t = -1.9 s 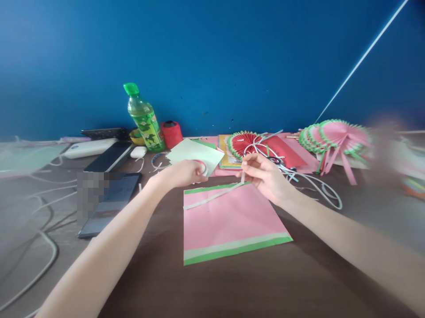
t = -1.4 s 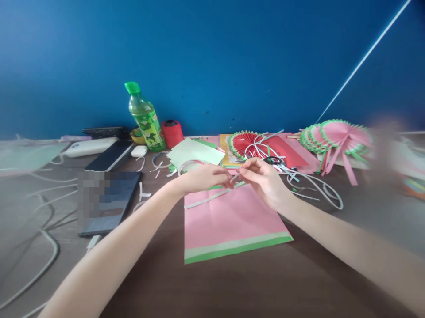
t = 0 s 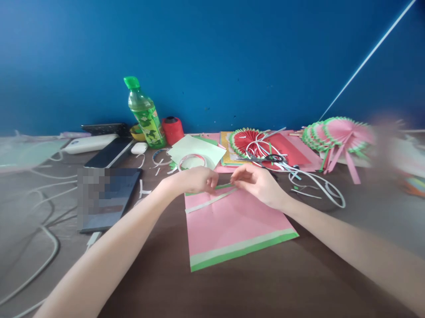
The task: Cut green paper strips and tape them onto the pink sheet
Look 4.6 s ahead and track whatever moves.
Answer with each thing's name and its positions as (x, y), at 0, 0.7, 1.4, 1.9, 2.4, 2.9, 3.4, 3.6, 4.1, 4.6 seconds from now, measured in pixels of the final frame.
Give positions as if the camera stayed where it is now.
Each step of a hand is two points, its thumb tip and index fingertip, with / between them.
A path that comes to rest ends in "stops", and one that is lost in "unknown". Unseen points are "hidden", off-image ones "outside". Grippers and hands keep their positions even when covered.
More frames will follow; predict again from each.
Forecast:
left hand: (218, 194)/(212, 192) (220, 198)/(212, 194) (218, 199)/(212, 195) (218, 200)/(212, 195) (216, 200)/(212, 195) (216, 199)/(212, 195) (223, 202)/(212, 195) stops
right hand: (234, 183)/(234, 179) (235, 184)/(235, 181) (232, 197)/(230, 199) (232, 198)/(230, 201) (233, 198)/(230, 201) (233, 197)/(229, 200) (234, 198)/(229, 202) (237, 197)/(230, 200) (239, 197)/(232, 200) (240, 197)/(234, 202)

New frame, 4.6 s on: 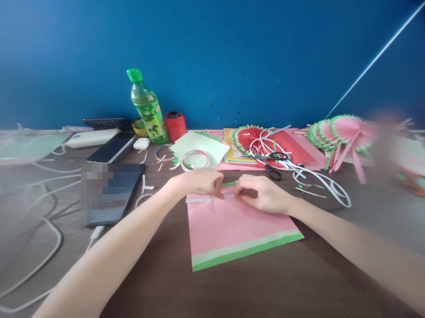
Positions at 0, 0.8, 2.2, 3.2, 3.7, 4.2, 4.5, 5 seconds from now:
long pale green paper strip: (217, 198) (216, 198) (212, 193) (231, 193) stops
pale green paper sheet: (199, 148) (199, 148) (199, 148) (199, 148) (199, 148) (199, 148) (199, 148) (193, 137)
left hand: (224, 199)/(214, 191) (226, 199)/(215, 192) (206, 192)/(209, 192) (228, 192)/(226, 194) (228, 191)/(226, 194) (220, 171)/(220, 175) (174, 145)/(176, 141) unknown
right hand: (244, 194)/(238, 199) (230, 193)/(232, 189) (251, 168)/(252, 171) (254, 165)/(256, 169) (254, 166)/(256, 170) (253, 164)/(255, 170) (257, 160)/(260, 168) (269, 166)/(275, 164)

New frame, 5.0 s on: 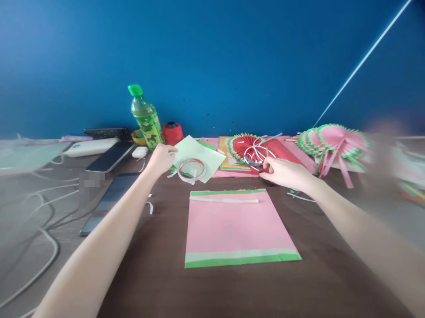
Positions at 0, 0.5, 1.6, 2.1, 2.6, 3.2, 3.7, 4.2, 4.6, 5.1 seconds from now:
pale green paper sheet: (190, 148) (183, 136) (191, 147) (186, 126) (182, 136) (191, 118) (199, 107) (198, 116) (244, 140) (229, 138)
black-handled scissors: (261, 168) (264, 171) (265, 171) (258, 166) (253, 164) (246, 157) (241, 168) (237, 162) (237, 151) (248, 153)
right hand: (261, 173)/(267, 171) (271, 178)/(265, 168) (273, 175)/(262, 165) (268, 167)/(255, 162) (256, 164)/(250, 163) (254, 165)/(244, 150) (253, 174)/(241, 163) (251, 175)/(239, 158) (249, 164)/(239, 153) (247, 173)/(235, 154)

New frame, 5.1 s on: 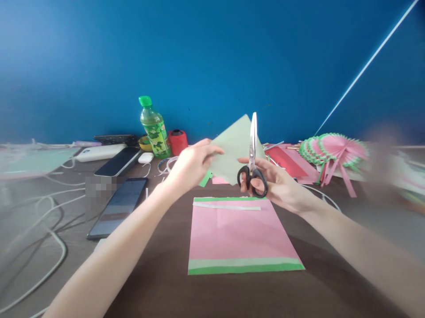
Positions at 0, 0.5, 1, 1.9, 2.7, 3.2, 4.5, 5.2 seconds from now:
pale green paper sheet: (234, 148) (215, 128) (228, 127) (236, 134) (243, 139) (247, 141) (239, 143) (201, 131)
black-handled scissors: (252, 163) (251, 185) (253, 181) (252, 179) (251, 181) (251, 180) (251, 179) (247, 177)
left hand: (214, 158)/(224, 154) (190, 144)/(204, 135) (203, 150)/(208, 135) (209, 157)/(215, 139) (209, 161)/(220, 143) (208, 162)/(221, 144) (210, 161)/(220, 150) (210, 154)/(212, 141)
right hand: (251, 182)/(240, 164) (252, 196)/(243, 191) (255, 191)/(244, 187) (256, 189)/(250, 182) (257, 190)/(249, 186) (255, 186)/(253, 188) (254, 190)/(251, 185) (249, 184)/(248, 185)

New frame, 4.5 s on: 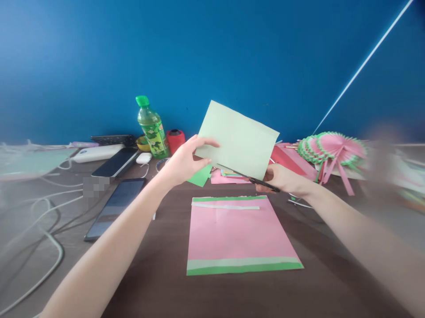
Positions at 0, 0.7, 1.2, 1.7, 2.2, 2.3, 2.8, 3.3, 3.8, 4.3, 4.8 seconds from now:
pale green paper sheet: (236, 141) (199, 130) (199, 138) (212, 142) (212, 142) (212, 142) (212, 142) (205, 145) (196, 156) stops
black-handled scissors: (250, 178) (245, 176) (240, 180) (241, 175) (240, 176) (240, 176) (240, 175) (239, 176) (243, 205) (237, 206) (258, 175)
short pale green paper strip: hidden hidden hidden hidden hidden hidden hidden hidden (222, 185) (220, 189) (219, 193)
left hand: (208, 161)/(218, 149) (207, 153)/(210, 140) (211, 157)/(214, 145) (218, 164)/(223, 149) (218, 164)/(222, 150) (219, 164)/(222, 150) (217, 164)/(221, 150) (204, 158)/(207, 144) (188, 159)/(187, 148) (222, 180)/(220, 184) (220, 196)/(224, 184)
right hand: (253, 189)/(249, 184) (247, 183)/(246, 184) (239, 187)/(239, 185) (240, 181)/(241, 182) (238, 181)/(240, 182) (238, 180)/(240, 181) (238, 179)/(241, 182) (236, 184)/(241, 181) (234, 209)/(238, 201) (238, 216)/(237, 204) (257, 183)/(258, 174)

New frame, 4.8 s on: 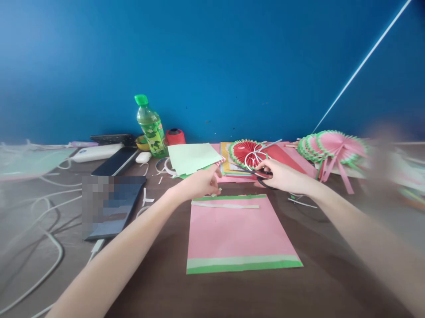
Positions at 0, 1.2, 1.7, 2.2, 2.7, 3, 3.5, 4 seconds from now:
white tape roll: (169, 167) hidden hidden (195, 158) (230, 164) (240, 168) (232, 169) (219, 162)
black-handled scissors: (258, 174) (263, 176) (285, 179) stops
left hand: (219, 195)/(224, 183) (174, 168)/(176, 172) (187, 167)/(180, 168) (195, 142)/(190, 155) (232, 167)/(237, 157) (245, 180)/(247, 168) (239, 181)/(241, 167) (225, 179)/(225, 167)
right hand: (257, 183)/(258, 173) (264, 174)/(259, 170) (252, 177)/(247, 179) (249, 178)/(244, 180) (252, 173)/(245, 170) (242, 175)/(243, 177) (240, 173)/(239, 178) (239, 159)/(239, 161)

